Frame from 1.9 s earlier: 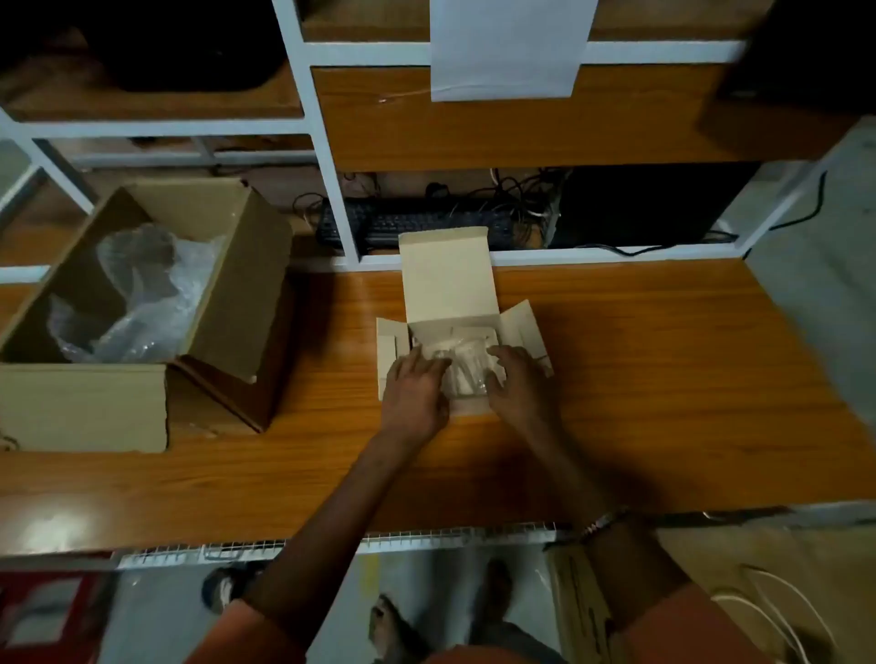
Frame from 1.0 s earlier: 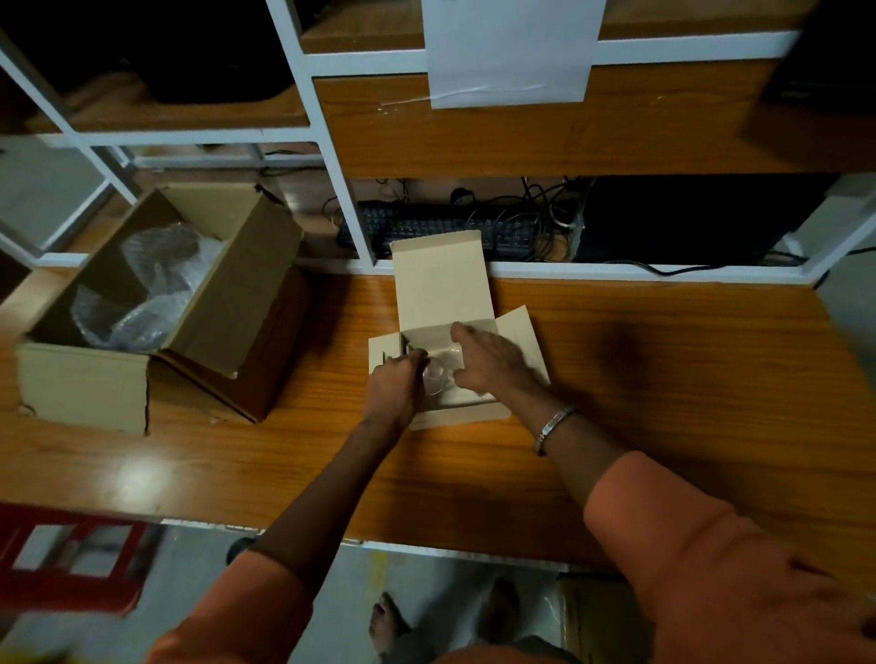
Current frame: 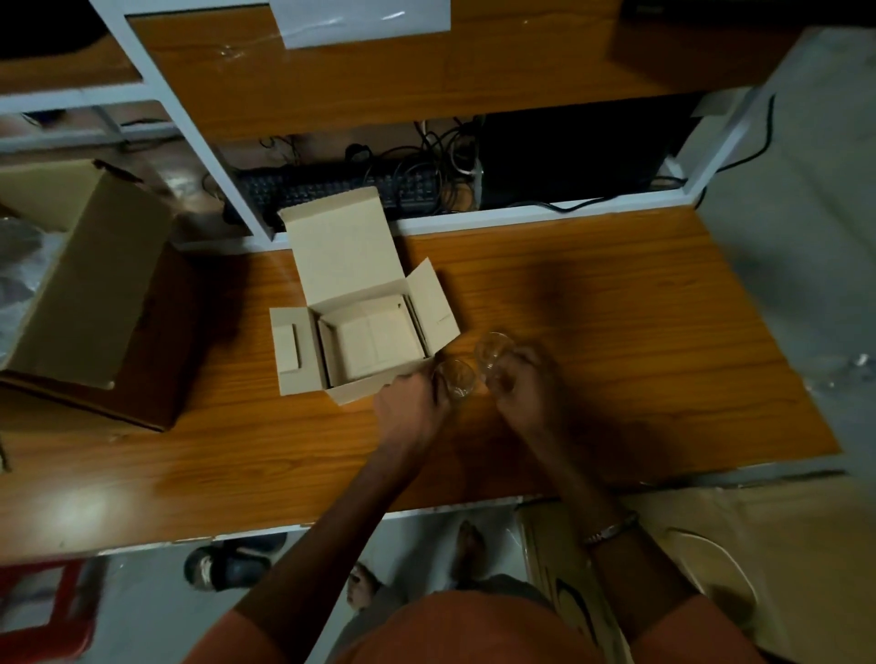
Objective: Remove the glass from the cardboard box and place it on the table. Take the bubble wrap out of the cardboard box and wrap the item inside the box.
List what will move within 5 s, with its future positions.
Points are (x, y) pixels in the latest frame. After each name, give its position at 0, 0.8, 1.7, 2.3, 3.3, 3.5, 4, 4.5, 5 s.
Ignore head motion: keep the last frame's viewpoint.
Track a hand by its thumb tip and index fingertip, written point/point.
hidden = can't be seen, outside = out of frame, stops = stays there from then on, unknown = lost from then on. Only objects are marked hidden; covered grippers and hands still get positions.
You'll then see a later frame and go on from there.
clear drinking glass: (495, 353) hidden hidden hidden hidden (459, 356) (459, 356) hidden hidden
bubble wrap sheet: (16, 267) (16, 267) (33, 296) outside (266, 281) (267, 280) (326, 289) (334, 325) (353, 321)
left hand: (441, 367)/(433, 375) (179, 298)/(182, 308) outside outside (234, 150)/(258, 157) (246, 162)/(275, 188) (258, 296)/(249, 281) (329, 320)/(325, 290) (364, 367)/(361, 339)
right hand: (491, 380)/(493, 374) (261, 300)/(245, 291) outside outside (298, 167)/(302, 174) (297, 153)/(313, 158) (465, 195)/(473, 165) (370, 328)/(367, 297) (375, 364)/(376, 339)

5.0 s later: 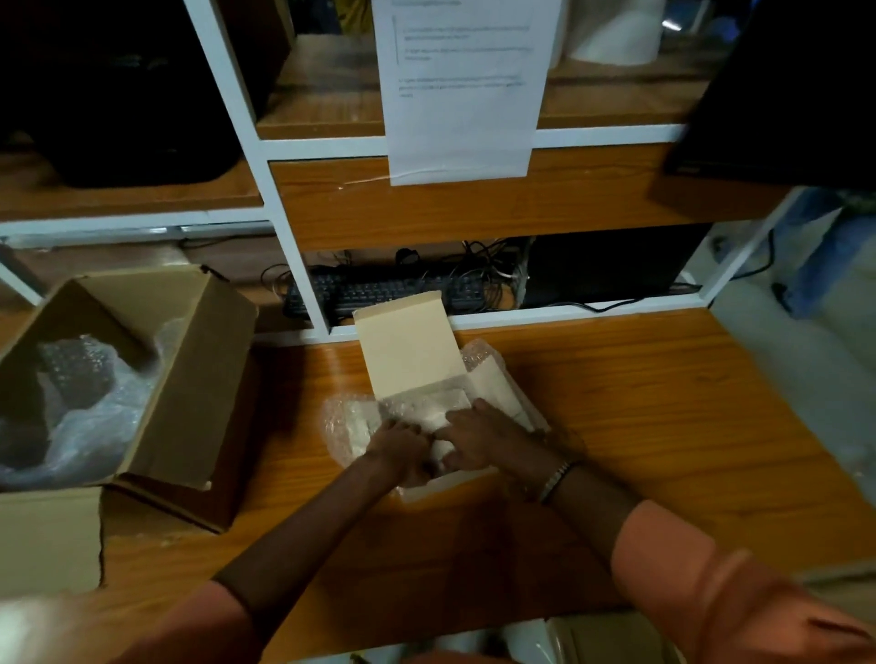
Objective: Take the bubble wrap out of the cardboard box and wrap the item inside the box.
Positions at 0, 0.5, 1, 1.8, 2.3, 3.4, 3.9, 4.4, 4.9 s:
bubble wrap sheet: (431, 418) (435, 425) (444, 432) (440, 433) (434, 437) (397, 422) stops
bubble wrap sheet: (85, 400) (85, 400) (85, 400) (85, 400) (85, 400) (107, 382) (232, 302) (364, 346) (424, 398)
left hand: (434, 463)/(424, 433) (413, 464)/(406, 429) (413, 457)/(403, 435) (421, 465)/(400, 444) (404, 446)/(391, 416) (42, 405)/outside (178, 267)/(77, 225) (317, 279)/(319, 303) (383, 331)/(381, 347)
right hand: (444, 460)/(440, 433) (467, 459)/(440, 428) (468, 447)/(441, 418) (467, 460)/(445, 420) (462, 438)/(449, 428) (94, 341)/(85, 340) (236, 240)/(221, 243) (435, 337)/(437, 339) (472, 364)/(465, 354)

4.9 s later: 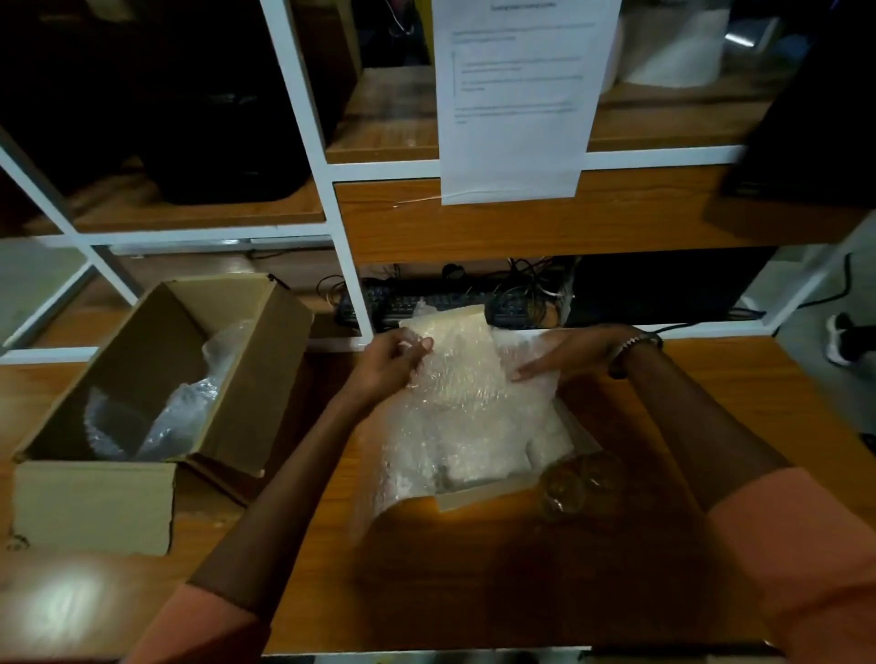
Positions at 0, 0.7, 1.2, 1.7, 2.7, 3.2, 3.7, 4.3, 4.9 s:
bubble wrap sheet: (463, 408) (496, 392) (466, 411) (470, 427) (468, 440) stops
left hand: (427, 341)/(425, 356) (471, 377)/(467, 383) (412, 390)/(414, 382) (415, 412)/(419, 372) (470, 477)/(449, 440) (458, 467)/(443, 440) (461, 465)/(450, 434) (466, 476)/(447, 427) (463, 458)/(447, 430)
right hand: (511, 377)/(506, 368) (551, 328)/(540, 327) (545, 400)/(551, 404) (523, 392)/(519, 373) (508, 449)/(479, 427) (476, 466)/(489, 443) (490, 466)/(475, 430) (483, 471)/(478, 429) (487, 455)/(471, 422)

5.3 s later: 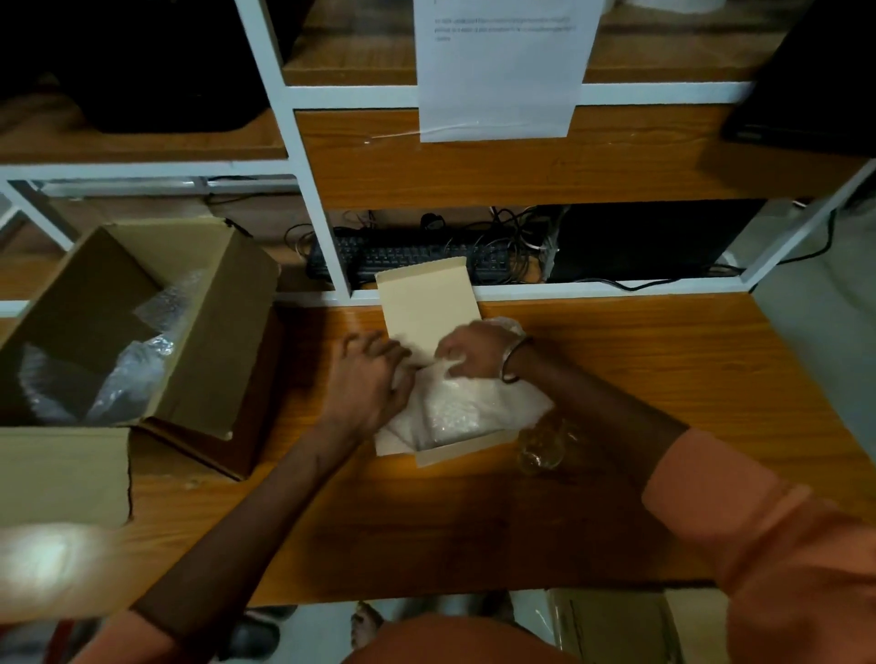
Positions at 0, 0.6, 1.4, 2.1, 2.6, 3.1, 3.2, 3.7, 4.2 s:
bubble wrap sheet: (137, 372) (118, 366) (215, 201) (414, 284) (440, 345) (461, 391) (460, 393) (452, 394) (455, 399)
left hand: (409, 379)/(405, 362) (43, 358)/(44, 335) (190, 237)/(206, 262) (431, 301)/(434, 290) unknown
right hand: (448, 376)/(441, 357) (116, 334)/(131, 307) (294, 147)/(299, 131) (475, 260)/(475, 255) unknown

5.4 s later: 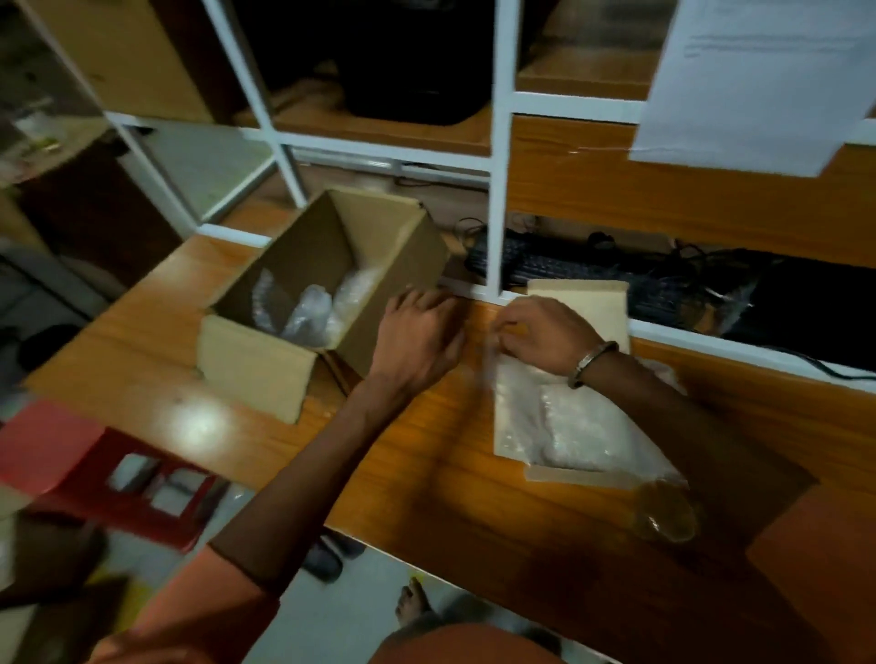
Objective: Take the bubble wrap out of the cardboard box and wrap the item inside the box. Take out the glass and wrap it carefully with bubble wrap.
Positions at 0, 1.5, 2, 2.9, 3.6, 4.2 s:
clear drinking glass: (665, 512) (665, 512) (665, 512) (656, 505) (655, 356) (627, 371)
bubble wrap sheet: (308, 312) (483, 322) (601, 452) (541, 506) (630, 483) (622, 470)
left hand: (463, 328)/(459, 311) (475, 293)/(467, 285) (621, 444)/(600, 415) (585, 435)/(573, 434) (603, 421)/(634, 358) (602, 411)/(613, 353)
right hand: (501, 334)/(494, 333) (536, 280)/(528, 279) (673, 406)/(675, 378) (648, 543)/(671, 548) (702, 390)/(703, 386) (641, 429)/(676, 341)

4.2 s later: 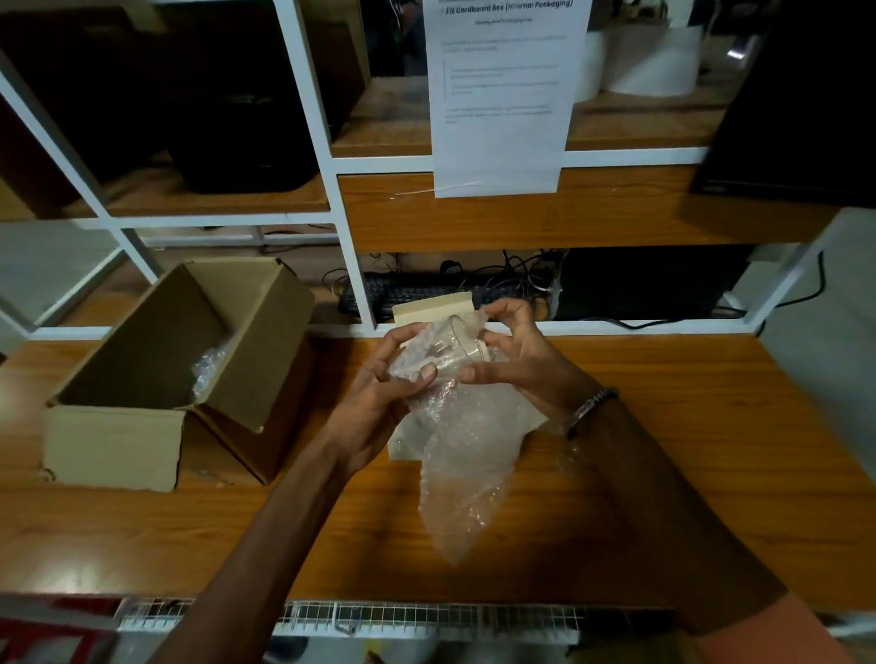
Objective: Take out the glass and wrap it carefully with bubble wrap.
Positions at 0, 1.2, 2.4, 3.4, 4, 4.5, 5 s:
clear drinking glass: (458, 348) (444, 352) (435, 351) (441, 349) (447, 356) (445, 362) (458, 404)
bubble wrap sheet: (408, 438) (408, 438) (408, 438) (408, 438) (408, 438) (408, 438) (401, 402)
bubble wrap sheet: (463, 418) (438, 405) (442, 404) (443, 367) (446, 357) (443, 363) (457, 404)
left hand: (434, 375)/(435, 332) (420, 366)/(421, 337) (431, 352)/(430, 335) (431, 369)/(427, 322) (440, 382)/(443, 335) (432, 373)/(427, 358) (413, 421)/(392, 391)
right hand: (458, 377)/(476, 313) (465, 338)/(453, 307) (447, 371)/(439, 320) (455, 355)/(452, 323) (459, 350)/(450, 326) (450, 374)/(456, 342) (436, 393)/(472, 369)

